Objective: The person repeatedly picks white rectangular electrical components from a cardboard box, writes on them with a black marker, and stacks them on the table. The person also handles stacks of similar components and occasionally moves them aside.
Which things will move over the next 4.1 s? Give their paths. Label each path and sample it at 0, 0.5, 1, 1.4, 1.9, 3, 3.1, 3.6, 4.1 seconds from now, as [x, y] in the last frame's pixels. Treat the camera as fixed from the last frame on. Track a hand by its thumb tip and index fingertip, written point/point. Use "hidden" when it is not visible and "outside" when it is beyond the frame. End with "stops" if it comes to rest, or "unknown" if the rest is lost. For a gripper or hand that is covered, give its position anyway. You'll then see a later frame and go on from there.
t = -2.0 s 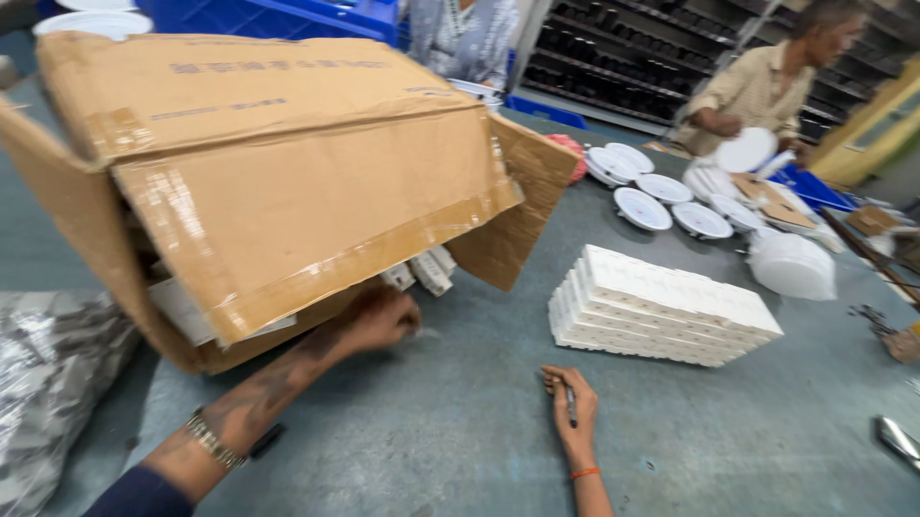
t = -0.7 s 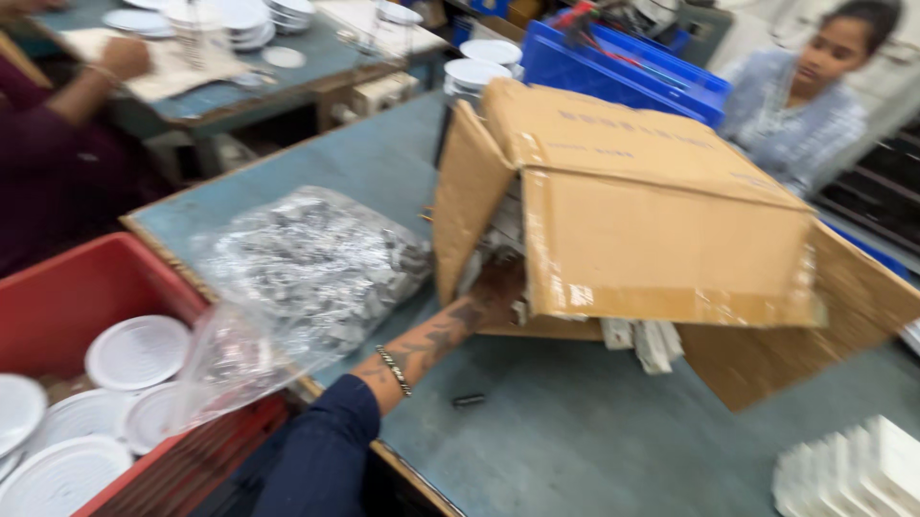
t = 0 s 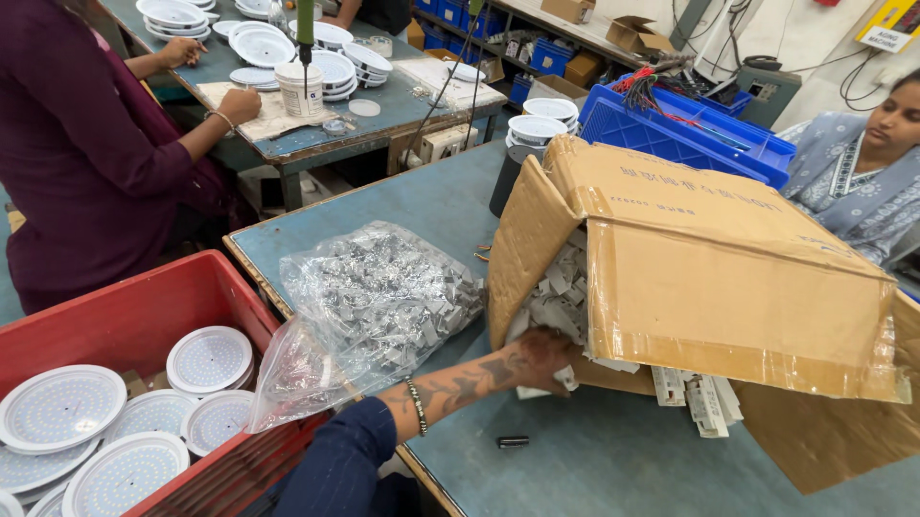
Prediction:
white rectangular electrical component: [563, 376] [543, 386] [589, 398] outside outside outside outside outside outside
white rectangular electrical component: [532, 391] [539, 416] [539, 416] [539, 416] [599, 438] outside stops
left hand: [569, 393]/[587, 350] [514, 398]/[565, 377] [581, 410]/[602, 403] [581, 512]/outside [588, 449]/[623, 415] outside outside outside [595, 346]/[608, 326]

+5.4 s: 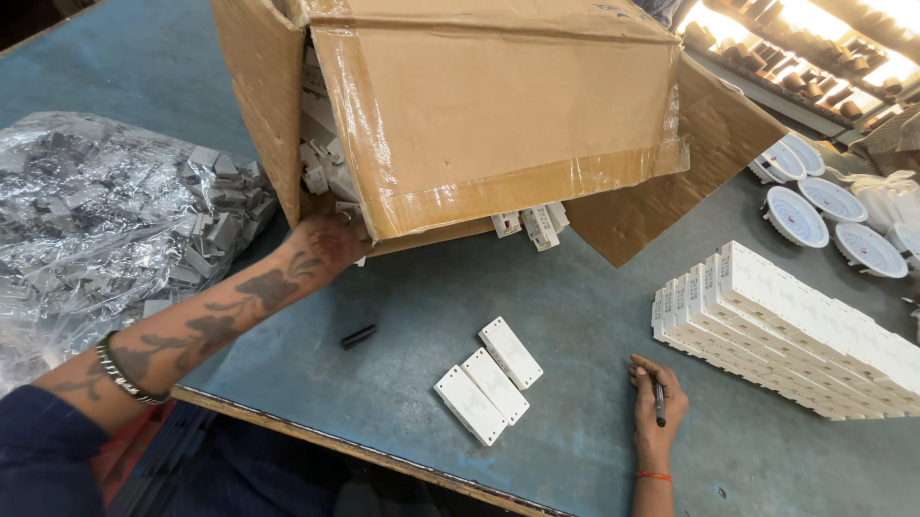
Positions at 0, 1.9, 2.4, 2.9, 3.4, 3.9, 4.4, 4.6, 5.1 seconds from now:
black marker: [658, 401] [654, 404] [652, 404] [616, 375] [558, 348] [549, 358] [566, 395] [583, 419] [559, 452]
white rectangular electrical component: [470, 405] [470, 405] [470, 405] [470, 405] [463, 420] [458, 432] [434, 445] [432, 443] [438, 449]
white rectangular electrical component: [494, 385] [494, 385] [494, 385] [494, 385] [480, 397] [474, 407] [456, 422] stops
white rectangular electrical component: [510, 352] [510, 352] [510, 352] [510, 352] [495, 374] [490, 382] [477, 402] stops
white rectangular electrical component: hidden [512, 346] [512, 346] [512, 346] [512, 351] [507, 359] [499, 382] stops
white rectangular electrical component: hidden [543, 227] [538, 334] [531, 327] [523, 327] [519, 334] [523, 365] stops
left hand: [372, 261]/[380, 232] [524, 198]/[543, 194] [512, 319]/[537, 308] [481, 285]/[493, 262] [513, 316]/[512, 278] [454, 456]/[484, 338] [440, 466]/[465, 344] [415, 365]/[448, 309] [468, 352]/[495, 322]
right hand: [641, 368]/[635, 358] [638, 370]/[632, 358] [638, 371]/[631, 359] [605, 335]/[595, 323] [543, 323]/[529, 307] [538, 330]/[524, 313] [548, 357]/[539, 342] [573, 369]/[571, 352] [564, 403]/[569, 385]

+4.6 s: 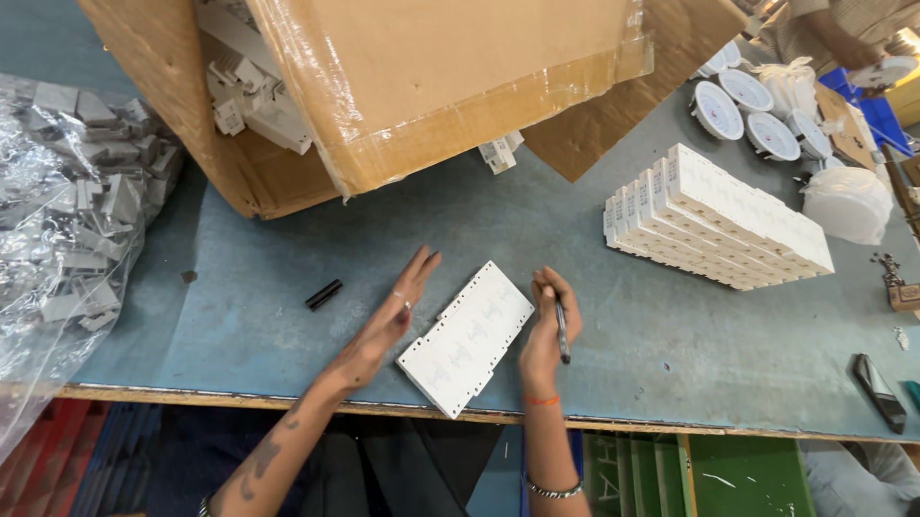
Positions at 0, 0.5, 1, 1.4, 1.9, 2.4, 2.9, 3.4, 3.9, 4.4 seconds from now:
black marker: [561, 330] [543, 364] [548, 317] [544, 312] [498, 383] [513, 377] [512, 380] [514, 377] stops
white rectangular electrical component: [433, 383] [436, 386] [436, 387] [453, 382] [455, 380] [449, 374] [448, 373] [448, 372] [456, 380] [456, 382]
white rectangular electrical component: [469, 336] [470, 337] [471, 338] [480, 331] [478, 319] stops
left hand: [405, 315]/[422, 249] [452, 290]/[468, 254] [425, 410]/[436, 291] [453, 398]/[457, 293] [447, 387]/[469, 325] stops
right hand: [547, 287]/[543, 271] [543, 320]/[545, 303] [541, 284]/[529, 271] [537, 270]/[527, 257] [459, 370]/[458, 369] [454, 370]/[460, 368] [453, 370]/[460, 368] [456, 368]/[463, 366] stops

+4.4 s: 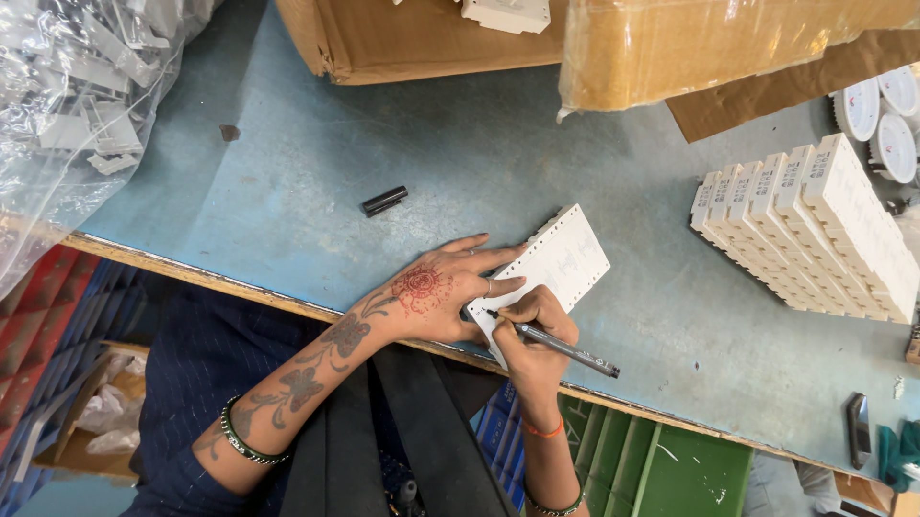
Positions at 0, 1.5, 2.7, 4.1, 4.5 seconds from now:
black marker: [561, 346] [576, 320] [580, 317] [614, 291] [602, 293]
left hand: [483, 341]/[523, 283] [488, 342]/[519, 258] [486, 343]/[518, 258] [527, 257]/[528, 221] [538, 250]/[533, 241]
right hand: [504, 319]/[509, 320] [519, 297]/[523, 298] [524, 290]/[531, 295] [566, 270]/[565, 270] [550, 273]/[553, 274]

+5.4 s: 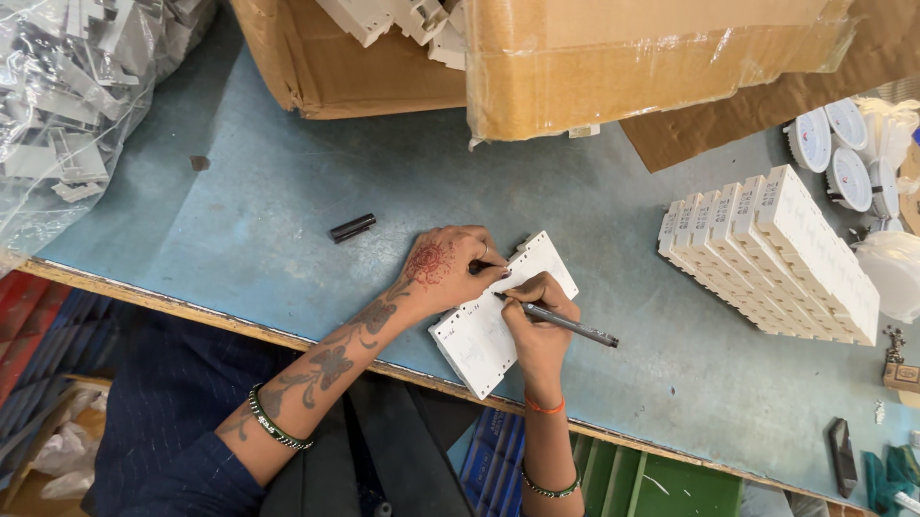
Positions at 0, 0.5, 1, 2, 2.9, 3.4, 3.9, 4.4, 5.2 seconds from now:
black marker: [562, 322] [564, 321] [565, 321] [568, 317] [582, 299] stops
right hand: [511, 299]/[515, 303] [513, 299]/[518, 304] [515, 298]/[519, 302] [520, 294]/[523, 297] [536, 278]/[536, 284] [534, 280]/[535, 284] [535, 278]/[538, 283] [540, 277]/[541, 282] [542, 274]/[541, 278]

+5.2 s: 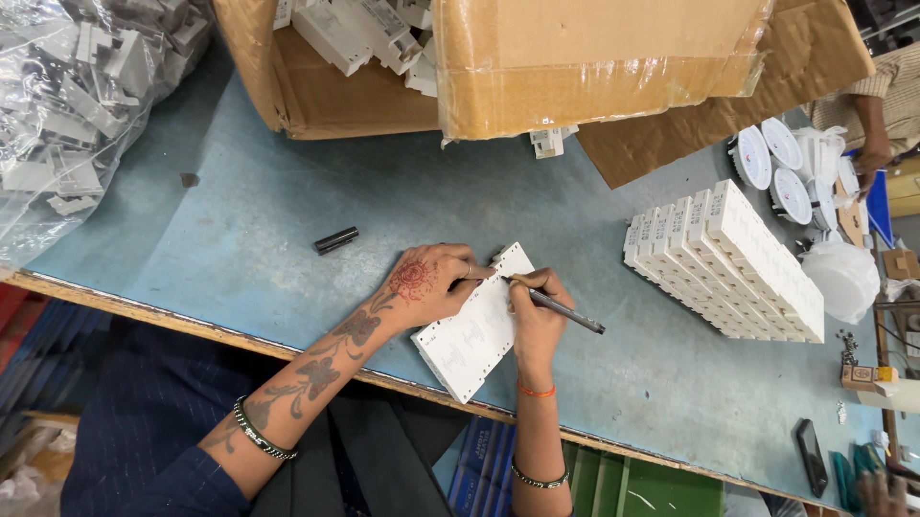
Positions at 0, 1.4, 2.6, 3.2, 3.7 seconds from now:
black marker: [556, 306] [567, 284] stops
left hand: [473, 280]/[492, 274] [506, 254]/[496, 255] stops
right hand: [517, 283]/[516, 287] [525, 270]/[521, 270] [528, 268]/[526, 269] stops

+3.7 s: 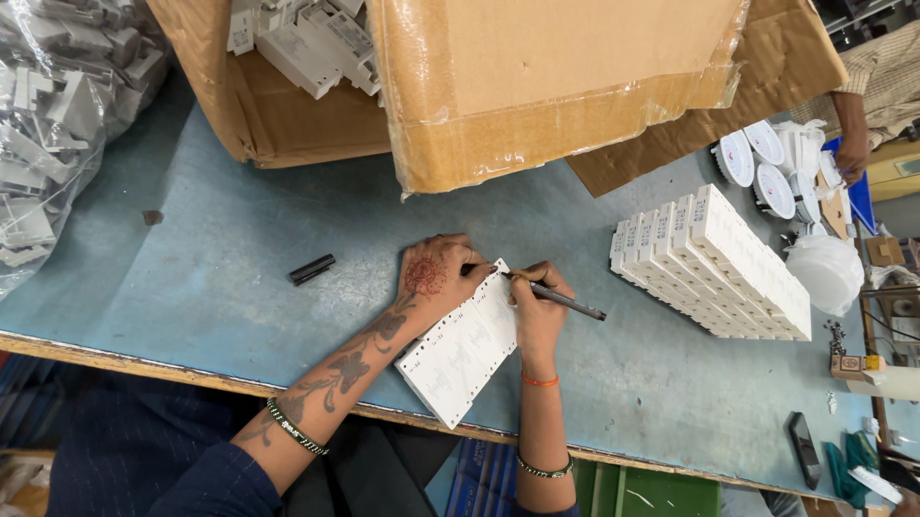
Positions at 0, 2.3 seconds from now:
black marker: [558, 297] [520, 329]
white rectangular electrical component: [431, 392] [410, 360]
white rectangular electrical component: [451, 366] [429, 339]
white rectangular electrical component: [471, 340] [448, 319]
white rectangular electrical component: [492, 316] [468, 299]
left hand: [491, 270]/[483, 269] [383, 355]/[397, 344]
right hand: [517, 277]/[517, 281] [513, 320]/[517, 289]

